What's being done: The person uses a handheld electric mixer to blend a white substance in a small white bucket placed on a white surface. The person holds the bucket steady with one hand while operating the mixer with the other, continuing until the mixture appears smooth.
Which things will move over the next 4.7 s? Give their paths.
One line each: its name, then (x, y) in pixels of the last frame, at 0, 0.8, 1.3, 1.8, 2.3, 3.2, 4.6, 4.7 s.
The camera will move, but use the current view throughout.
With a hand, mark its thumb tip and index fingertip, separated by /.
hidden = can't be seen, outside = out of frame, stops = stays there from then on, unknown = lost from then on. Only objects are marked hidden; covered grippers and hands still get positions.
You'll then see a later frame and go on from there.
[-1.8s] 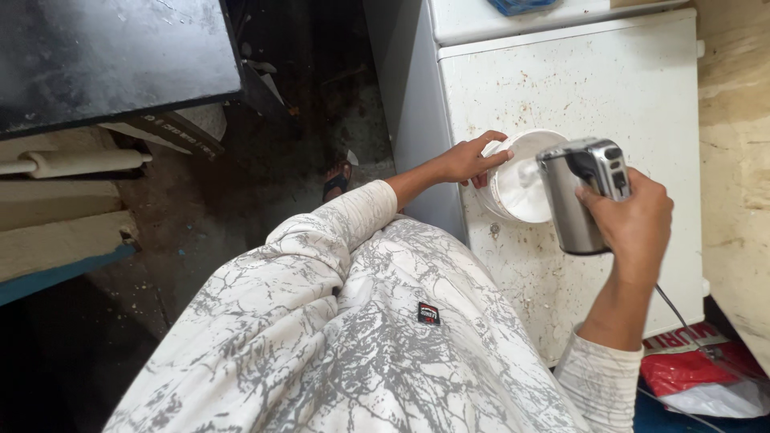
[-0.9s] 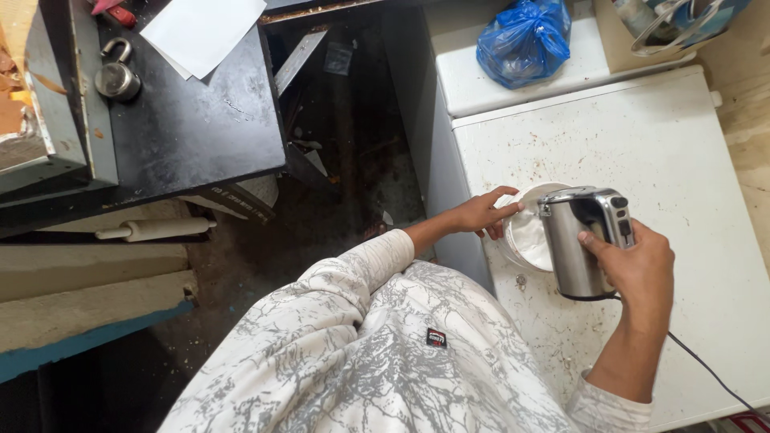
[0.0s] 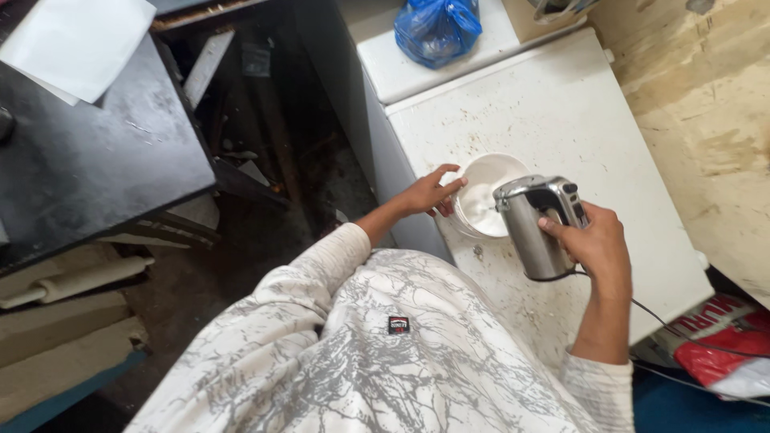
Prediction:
silver electric hand mixer: (539, 226) (525, 208) (524, 205) (522, 229) (515, 217) stops
right hand: (540, 226)/(556, 226) (525, 206)/(538, 201) (524, 203)/(539, 198) (523, 233)/(538, 233) (514, 219)/(526, 212) (518, 219)/(532, 212) (517, 217)/(538, 211) (517, 215)/(538, 208)

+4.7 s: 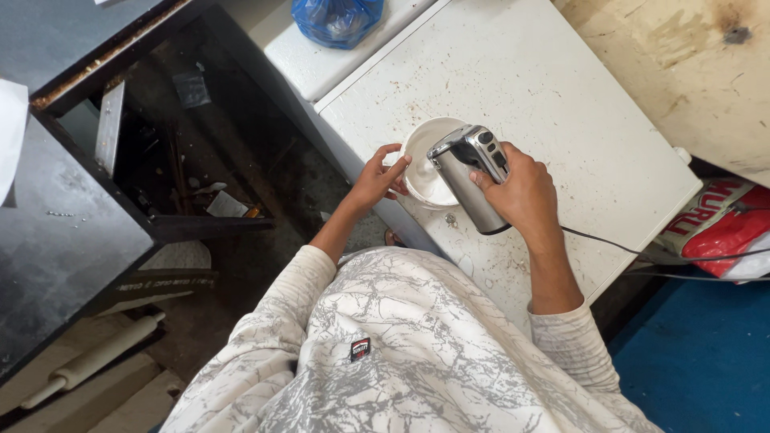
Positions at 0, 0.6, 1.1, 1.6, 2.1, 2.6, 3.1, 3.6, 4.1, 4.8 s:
silver electric hand mixer: (470, 178) (477, 189) (471, 168) (476, 181) (481, 174) (485, 180) (479, 182) (465, 151) (485, 156) (475, 159)
left hand: (407, 157)/(400, 148) (413, 156)/(407, 149) (409, 156)/(404, 150) (408, 159)/(402, 152) (403, 158)/(395, 152) (412, 170)/(394, 170) (395, 159)/(382, 156) (393, 151)/(377, 140) (407, 150)/(392, 139) (406, 151)/(394, 139)
right hand: (469, 175)/(490, 161) (476, 189)/(495, 181) (472, 166)/(486, 155) (477, 182)/(493, 174) (480, 173)/(504, 165) (482, 179)/(502, 170) (479, 184)/(498, 173) (462, 152)/(476, 142) (484, 157)/(501, 145) (475, 160)/(491, 143)

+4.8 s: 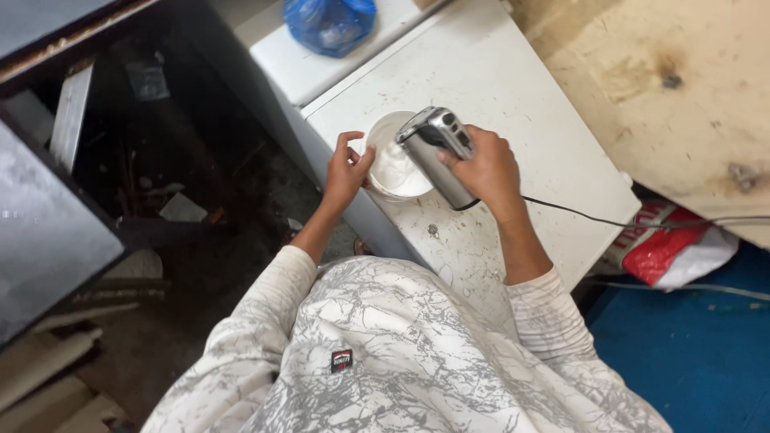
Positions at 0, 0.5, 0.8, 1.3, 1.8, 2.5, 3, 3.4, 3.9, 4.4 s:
silver electric hand mixer: (440, 156) (446, 168) (411, 162) (423, 163) (424, 156) (433, 155) stops
left hand: (374, 148)/(363, 137) (360, 147)/(352, 140) (356, 143)/(352, 139) (364, 154)/(357, 150) stops
right hand: (440, 157)/(456, 142) (443, 169)/(456, 160) (405, 167)/(418, 151) (418, 167)/(427, 154) (421, 160)/(433, 147) (428, 157)/(444, 154) (431, 154)/(449, 146) stops

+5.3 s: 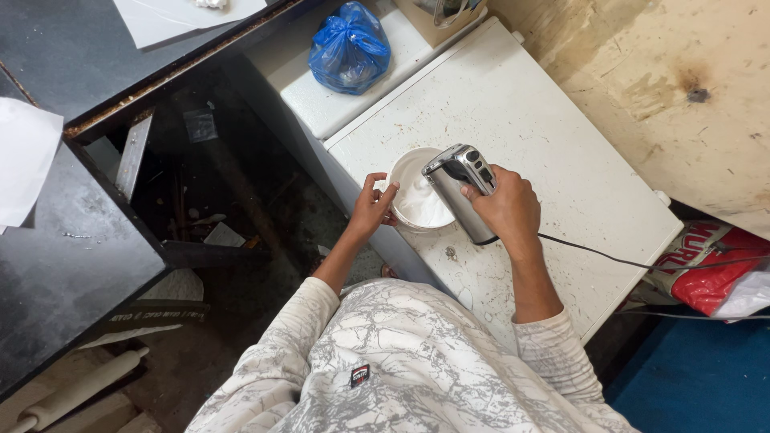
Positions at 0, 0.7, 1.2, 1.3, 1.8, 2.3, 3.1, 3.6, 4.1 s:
left hand: (397, 184)/(389, 178) (396, 182)/(389, 177) (396, 180)/(391, 176) (396, 182)/(391, 178) (396, 184)/(391, 182) (397, 186)/(392, 183) (400, 183)/(395, 179) (306, 208)/(309, 202) (285, 196)/(294, 196)

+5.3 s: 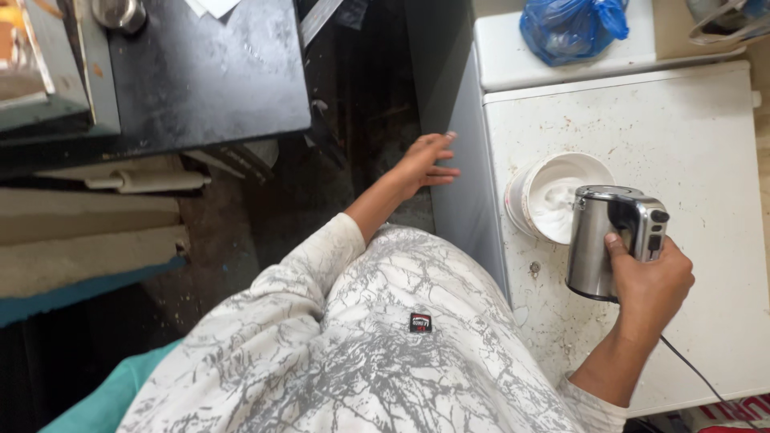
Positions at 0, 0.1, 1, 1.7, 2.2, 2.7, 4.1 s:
silver electric hand mixer: (612, 242) (611, 243) (600, 233) (606, 239) (599, 238) (594, 217) (587, 221)
left hand: (451, 135)/(438, 137) (444, 130)/(436, 133) (376, 66)/(383, 93) (447, 61)/(448, 76) (530, 174)/(517, 167) stops
right hand: (609, 240)/(631, 249) (606, 241)/(630, 249) (598, 237)/(620, 246) (603, 240)/(625, 252) (599, 235)/(623, 242) (594, 214)/(610, 218) (587, 222)/(606, 216)

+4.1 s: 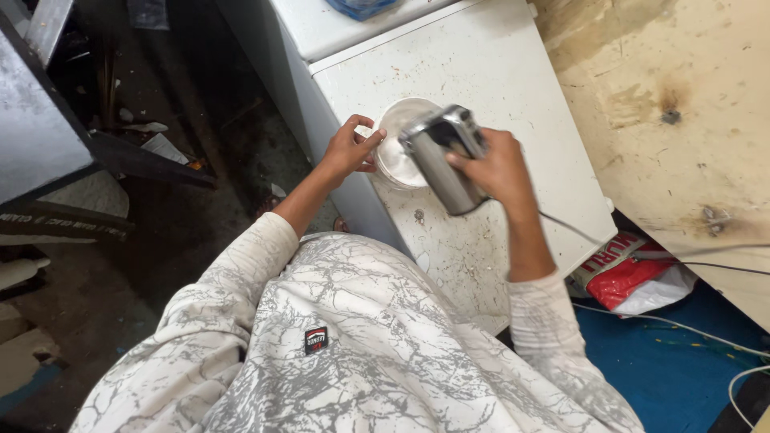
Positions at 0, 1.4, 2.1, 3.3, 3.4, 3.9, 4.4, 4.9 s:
silver electric hand mixer: (446, 159) (485, 186) (463, 166) (471, 189) (471, 177) (463, 173) stops
left hand: (386, 132)/(374, 127) (403, 156)/(385, 149) (398, 160)/(385, 140) (394, 152)/(381, 135) (393, 151)/(380, 137) (391, 150)/(379, 136) stops
right hand: (446, 160)/(460, 148) (485, 184)/(499, 178) (462, 169)/(473, 162) (472, 191)/(488, 184) (471, 179)/(486, 176) (464, 174)/(479, 168) stops

